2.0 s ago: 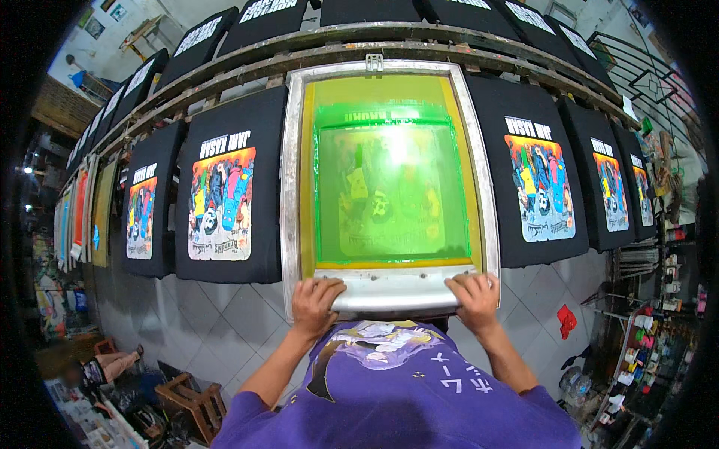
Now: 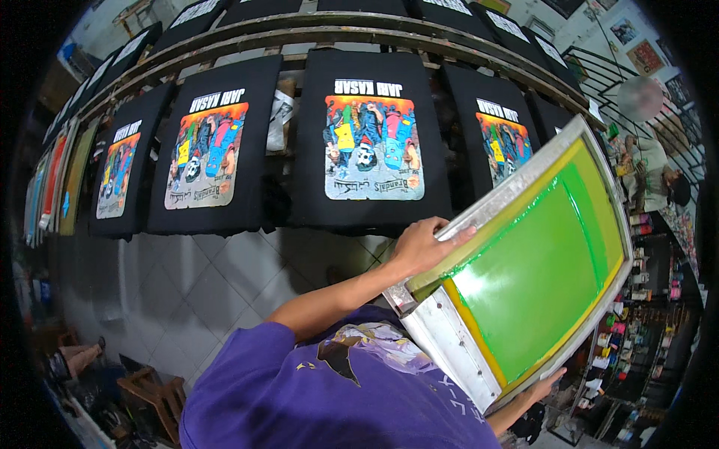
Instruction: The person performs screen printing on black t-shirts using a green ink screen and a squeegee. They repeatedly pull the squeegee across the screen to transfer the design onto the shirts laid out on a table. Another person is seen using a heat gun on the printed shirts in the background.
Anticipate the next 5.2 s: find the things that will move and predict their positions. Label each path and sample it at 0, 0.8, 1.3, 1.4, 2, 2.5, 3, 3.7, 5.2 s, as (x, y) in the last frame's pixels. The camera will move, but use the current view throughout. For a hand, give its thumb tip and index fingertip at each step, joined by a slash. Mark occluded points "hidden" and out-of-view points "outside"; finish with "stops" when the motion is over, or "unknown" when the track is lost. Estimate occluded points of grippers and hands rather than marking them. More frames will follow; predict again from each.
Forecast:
aluminium-framed green printing screen: (528, 267) (539, 383) (528, 414) (526, 415) (522, 418) (518, 426) (519, 415) (518, 391) outside
metal-handled squeegee: (452, 348) (459, 415) (451, 429) (450, 429) (448, 424) (442, 432) (442, 426) (443, 426) outside
left hand: (471, 235)/(446, 231) (518, 353)/(492, 335) (516, 380)/(499, 363) (514, 380)/(499, 362) (514, 379)/(502, 359) (512, 385)/(498, 368) (504, 379)/(485, 358) (468, 387)/(440, 363) outside
right hand: (566, 367)/(546, 367) (536, 439)/(523, 430) outside outside outside outside outside (540, 398)/(530, 397) (510, 439)/(496, 428)

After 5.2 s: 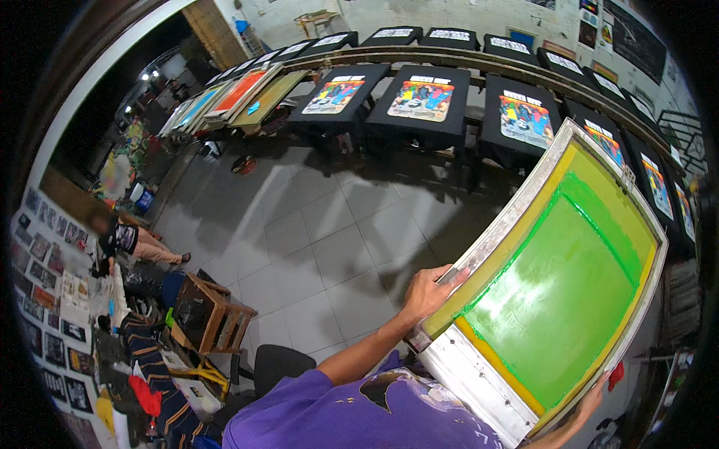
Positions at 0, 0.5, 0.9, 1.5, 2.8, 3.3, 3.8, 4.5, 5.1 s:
aluminium-framed green printing screen: (556, 286) (599, 308) (627, 334) (626, 362) (659, 317) (658, 332) stops
metal-handled squeegee: (481, 384) (517, 382) (556, 377) (569, 373) (620, 332) (621, 351) stops
left hand: (469, 273)/(453, 269) (551, 270)/(535, 265) (608, 285)/(592, 279) (629, 310)/(617, 305) (656, 267)/(644, 270) (656, 286)/(643, 286) (657, 289)/(645, 290) stops
right hand: (609, 370)/(591, 374) (617, 410)/(598, 415) (616, 434)/(600, 436) (590, 448)/(577, 447) (642, 399)/(627, 403) (644, 402)/(631, 407) (644, 402)/(633, 407) (641, 406)/(628, 410) (642, 407)/(629, 412)

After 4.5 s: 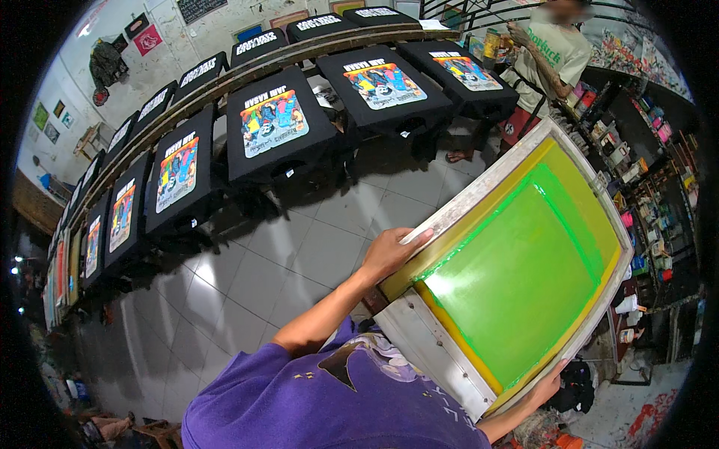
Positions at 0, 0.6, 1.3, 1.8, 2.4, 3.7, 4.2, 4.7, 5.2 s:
aluminium-framed green printing screen: (513, 272) (519, 270) (521, 285) (522, 340) (499, 393) (527, 255) (469, 143) (397, 117) (377, 105)
metal-handled squeegee: (436, 352) (440, 350) (438, 359) (429, 382) (407, 422) (467, 331) (457, 215) (417, 162) (410, 134)
left hand: (430, 233)/(421, 242) (435, 231)/(426, 237) (449, 243)/(434, 249) (468, 286)/(455, 281) (448, 353)/(435, 338) (453, 224)/(445, 235) (390, 136)/(388, 152) (332, 129)/(335, 148) (326, 128)/(327, 148)
right hand: (566, 359)/(552, 364) (570, 360)/(556, 364) (561, 379)/(547, 383) (532, 434)/(519, 434) outside (583, 329)/(570, 338) (560, 173)/(552, 181) (478, 106)/(480, 121) (439, 82)/(444, 96)

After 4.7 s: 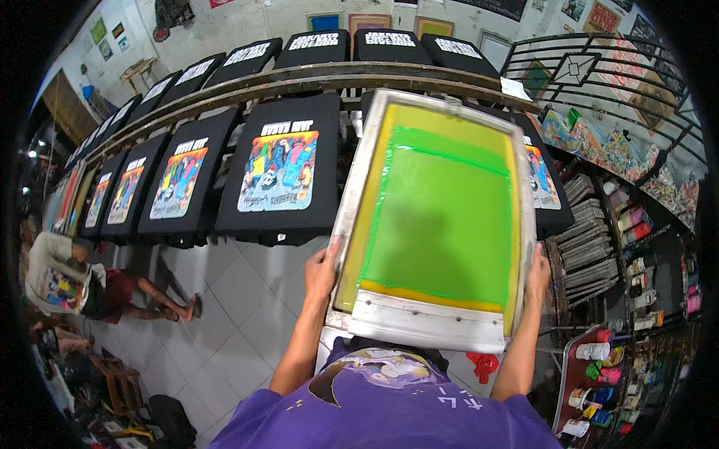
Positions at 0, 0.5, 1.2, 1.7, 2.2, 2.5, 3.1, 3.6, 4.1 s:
aluminium-framed green printing screen: (436, 219) (416, 187) (414, 182) (412, 186) (411, 185) (410, 182) (411, 179) (418, 181) (418, 181)
metal-handled squeegee: (427, 320) (439, 260) (437, 245) (432, 245) (432, 245) (432, 245) (427, 246) (434, 227) (440, 231)
left hand: (338, 239)/(338, 252) (339, 211)/(336, 230) (346, 203)/(343, 211) (350, 205)/(340, 208) (350, 204)/(335, 202) (348, 203)/(333, 205) (337, 198)/(331, 196) (400, 233)/(403, 212) (394, 235)/(400, 219)
right hand: (538, 245)/(530, 258) (506, 183)/(504, 198) (503, 176)/(501, 190) (500, 181)/(501, 185) (506, 176)/(503, 181) (485, 189)/(490, 181) (478, 259)/(470, 243) (479, 232)/(474, 212) (492, 230)/(487, 218)

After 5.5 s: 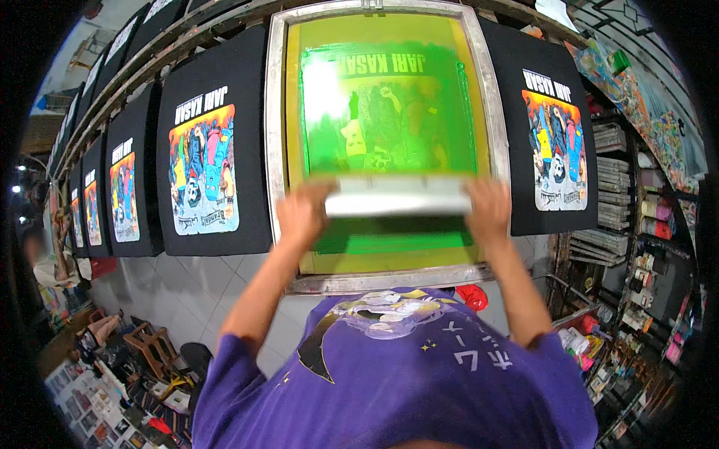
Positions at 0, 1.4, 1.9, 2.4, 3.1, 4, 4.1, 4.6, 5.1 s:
aluminium-framed green printing screen: (385, 146) (385, 146) (385, 146) (385, 146) (385, 146) (383, 140) (384, 140) (385, 144) (509, 199)
metal-handled squeegee: (398, 198) (392, 61) (401, 272) (394, 143) (398, 240) (400, 251) (400, 251) (401, 247) (464, 309)
left hand: (318, 205)/(332, 187) (333, 80)/(320, 60) (340, 281)/(347, 267) (328, 152)/(340, 130) (324, 253)/(334, 238) (281, 244)/(294, 252) (281, 242)/(294, 252) (276, 214)/(286, 224) (407, 230)/(393, 221)
right hand: (476, 200)/(467, 191) (462, 79)/(461, 63) (472, 276)/(465, 261) (471, 142)/(461, 132) (472, 247)/(461, 232) (508, 217)/(511, 219) (510, 211)/(509, 215) (526, 170)/(512, 175) (595, 293)/(584, 286)

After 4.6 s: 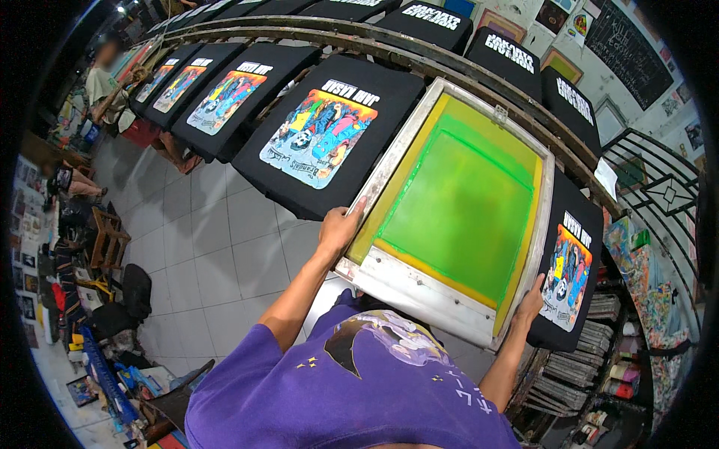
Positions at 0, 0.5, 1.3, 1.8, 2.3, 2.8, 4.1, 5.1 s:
aluminium-framed green printing screen: (456, 211) (525, 286) (566, 363) (562, 322) (559, 285) (564, 280) stops
metal-handled squeegee: (425, 293) (455, 363) (491, 412) (513, 393) (526, 362) (536, 356) (552, 339) (575, 213)
left hand: (365, 200)/(354, 218) (462, 260)/(445, 258) (532, 333)/(510, 330) (515, 322)/(495, 322) (507, 297)/(485, 300) (504, 294)/(491, 297) (526, 339)/(536, 323) (556, 212)/(553, 197)
right hand: (541, 277)/(527, 282) (561, 396)/(549, 395) outside/(548, 448) (590, 387)/(581, 385) (595, 337)/(585, 337) (599, 326)/(587, 332) (567, 354)/(572, 346) (590, 228)/(593, 219)

